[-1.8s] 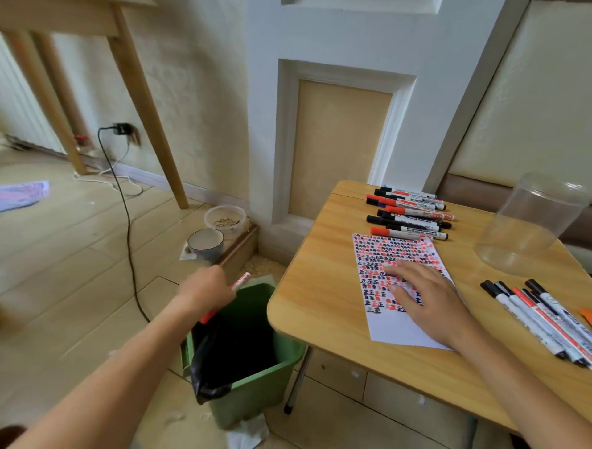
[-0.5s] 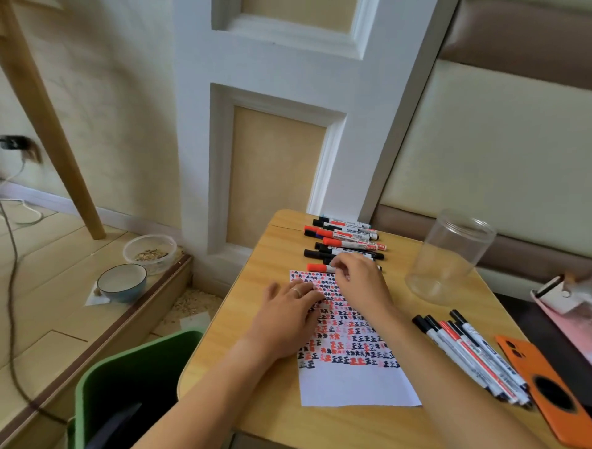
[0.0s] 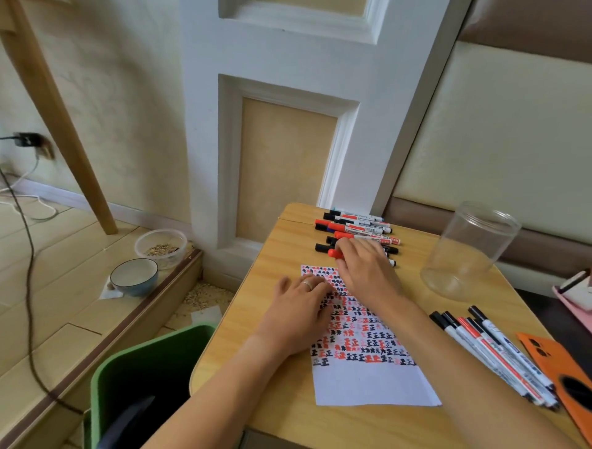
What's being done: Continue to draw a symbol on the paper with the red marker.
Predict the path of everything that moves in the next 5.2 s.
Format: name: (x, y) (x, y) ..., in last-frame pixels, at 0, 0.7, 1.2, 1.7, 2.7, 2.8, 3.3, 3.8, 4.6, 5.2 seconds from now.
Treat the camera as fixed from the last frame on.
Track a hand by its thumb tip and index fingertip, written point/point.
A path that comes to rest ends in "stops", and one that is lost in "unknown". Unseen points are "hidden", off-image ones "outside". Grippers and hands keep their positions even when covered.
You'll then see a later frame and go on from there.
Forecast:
red-capped white marker: (337, 254) (377, 329) (377, 328) (377, 328) (373, 345) (379, 342) (392, 351) (384, 352) stops
red marker cap: (333, 253) (365, 325) (349, 315) (334, 307) stops
left hand: (333, 299)/(335, 282) (365, 318)/(359, 322) (359, 312)/(344, 326) (348, 306)/(345, 303) (327, 316)/(316, 282) (328, 317)/(316, 283) (334, 324)/(316, 285) stops
right hand: (337, 260)/(338, 251) (363, 332)/(368, 321) (361, 326)/(367, 322) (367, 329)/(376, 327) (380, 327)/(363, 317) (372, 332)/(362, 311) (355, 343)/(363, 355) (349, 345)/(359, 357) stops

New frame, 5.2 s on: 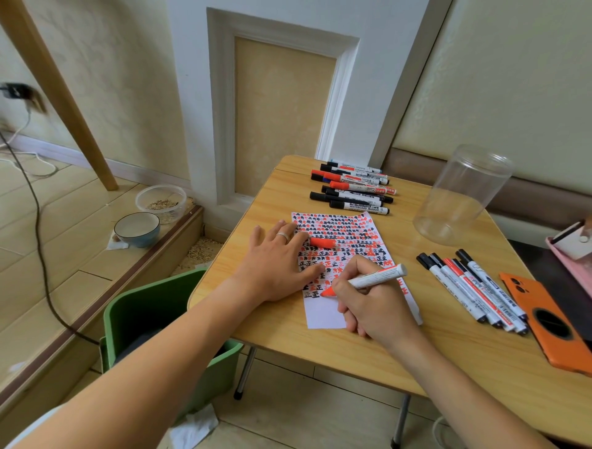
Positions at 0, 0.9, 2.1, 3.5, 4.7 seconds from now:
red-capped white marker: (367, 280) (369, 279) (358, 261) (351, 269) (180, 297)
red marker cap: (323, 243) (323, 243) (322, 257) hidden hidden
left hand: (324, 262)/(309, 229) (328, 258)/(318, 224) (336, 262)/(337, 255) (332, 264)/(331, 267) (182, 283)/(167, 280)
right hand: (336, 278)/(344, 287) (338, 279)/(346, 289) (383, 243)/(369, 255) (341, 265)/(350, 270) (319, 258)/(320, 242)

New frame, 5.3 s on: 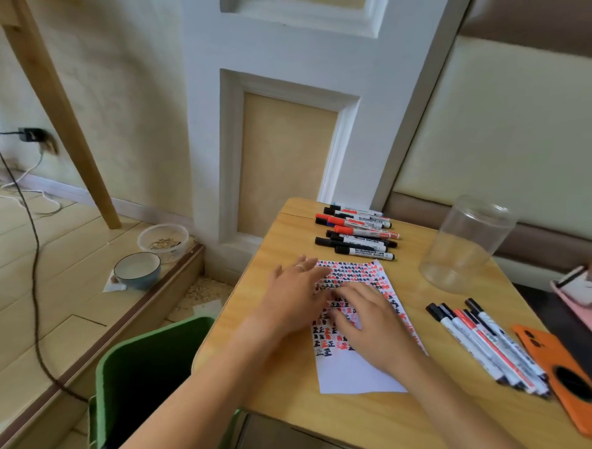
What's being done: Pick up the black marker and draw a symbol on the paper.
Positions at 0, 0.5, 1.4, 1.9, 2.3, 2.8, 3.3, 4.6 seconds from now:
black-capped white marker: (364, 253) (356, 251) (357, 296) (366, 313) (374, 327) (374, 324) (381, 325) (387, 339)
black cap of white marker: (342, 250) (342, 250) hidden hidden (334, 292) (341, 292) stops
left hand: (329, 286)/(332, 264) (339, 290)/(338, 270) (356, 296)/(353, 301) (361, 309)/(347, 323) (342, 296)/(340, 294) (349, 296)/(346, 285) (333, 316)/(324, 280) (344, 331)/(323, 283)
right hand: (332, 307)/(331, 289) (360, 252)/(356, 247) (369, 305)/(359, 297) (359, 322)/(367, 321) (363, 328)/(378, 332) (369, 326)/(380, 332) (376, 325)/(385, 335) (358, 333)/(367, 347)

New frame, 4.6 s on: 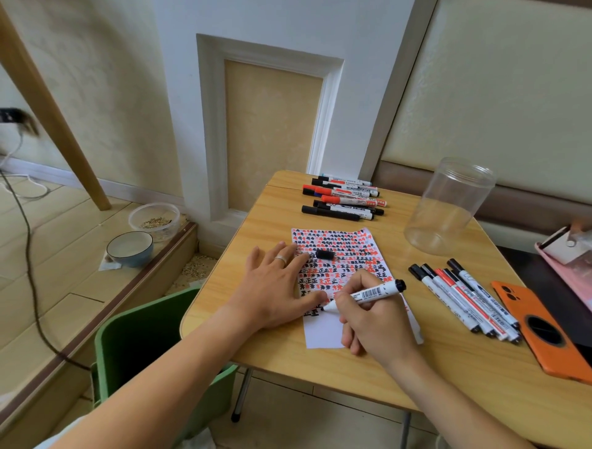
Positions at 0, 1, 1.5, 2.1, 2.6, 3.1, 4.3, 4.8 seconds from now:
black-capped white marker: (366, 295) (368, 295) (369, 295) (366, 296) (369, 294) (389, 275) (386, 273) (350, 272)
black cap of white marker: (325, 255) (325, 255) (325, 255) (325, 255) (325, 255) (325, 255) (336, 276) (314, 267)
left hand: (326, 290)/(309, 249) (327, 291)/(309, 249) (327, 292)/(309, 248) (326, 292)/(309, 249) (328, 292)/(309, 249) (328, 266)/(314, 241) (351, 277)/(351, 270) (350, 276)/(348, 263)
right hand: (339, 291)/(346, 303) (340, 294)/(346, 305) (342, 292)/(349, 303) (339, 293)/(345, 304) (340, 294)/(347, 305) (363, 267)/(363, 276) (357, 268)/(360, 272) (364, 264)/(361, 274)

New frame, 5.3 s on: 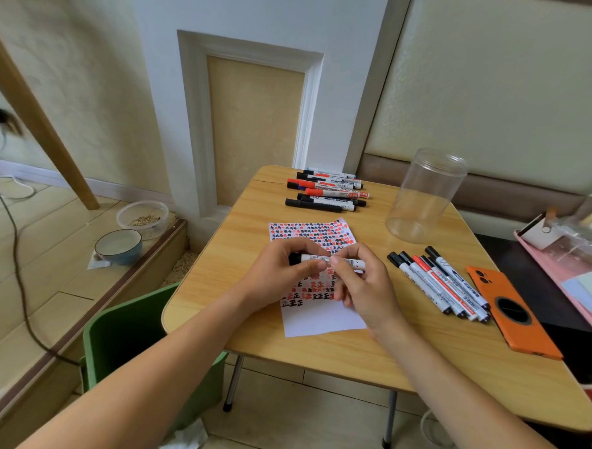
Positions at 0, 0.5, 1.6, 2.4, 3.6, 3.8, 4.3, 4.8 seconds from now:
black-capped white marker: (328, 263) (319, 269) hidden hidden (409, 279) stops
all-black marker: (314, 206) (314, 206) (314, 206) (314, 206) (319, 239) (328, 248) (319, 263) (327, 262)
cap of all-black marker: (293, 203) (293, 203) (293, 203) (293, 203) (302, 236) (309, 244) (299, 259) (306, 258)
left hand: (325, 262)/(327, 257) (335, 276)/(329, 259) (305, 267)/(307, 249) (298, 246)/(294, 228) (307, 238)/(312, 233) (313, 250)/(322, 240) (306, 265)/(308, 254) (312, 262)/(313, 254)
right hand: (333, 257)/(337, 263) (338, 279)/(330, 272) (371, 274)/(369, 271) (326, 238)/(319, 241) (329, 247)/(325, 234) (323, 251)/(322, 248) (313, 261)/(310, 273) (320, 260)/(318, 272)

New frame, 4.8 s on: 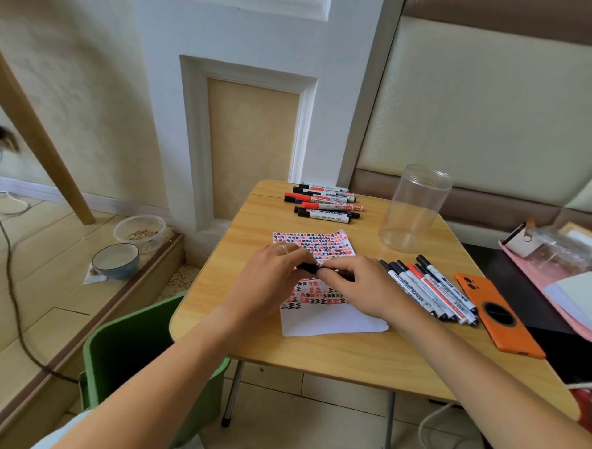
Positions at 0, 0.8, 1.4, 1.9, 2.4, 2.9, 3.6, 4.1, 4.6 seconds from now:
all-black marker: (326, 271) (352, 266) (348, 280) (343, 280) (344, 280) (346, 279) (343, 282) (347, 279) (352, 271)
cap of all-black marker: (306, 268) (289, 260) (289, 259) (289, 259) (289, 259) (289, 259) (289, 259) (287, 263) (300, 269)
left hand: (312, 271)/(313, 263) (297, 264)/(294, 244) (309, 277)/(292, 244) (308, 278)/(292, 244) (309, 280)/(292, 245) (309, 279)/(292, 245) (309, 279)/(292, 245) (294, 263)/(298, 250) (306, 277)/(313, 262)
right hand: (320, 269)/(318, 280) (328, 262)/(325, 265) (318, 282)/(331, 286) (313, 282)/(326, 288) (315, 283)/(327, 289) (316, 283)/(327, 288) (313, 285)/(326, 290) (318, 281)/(329, 287) (322, 267)/(327, 271)

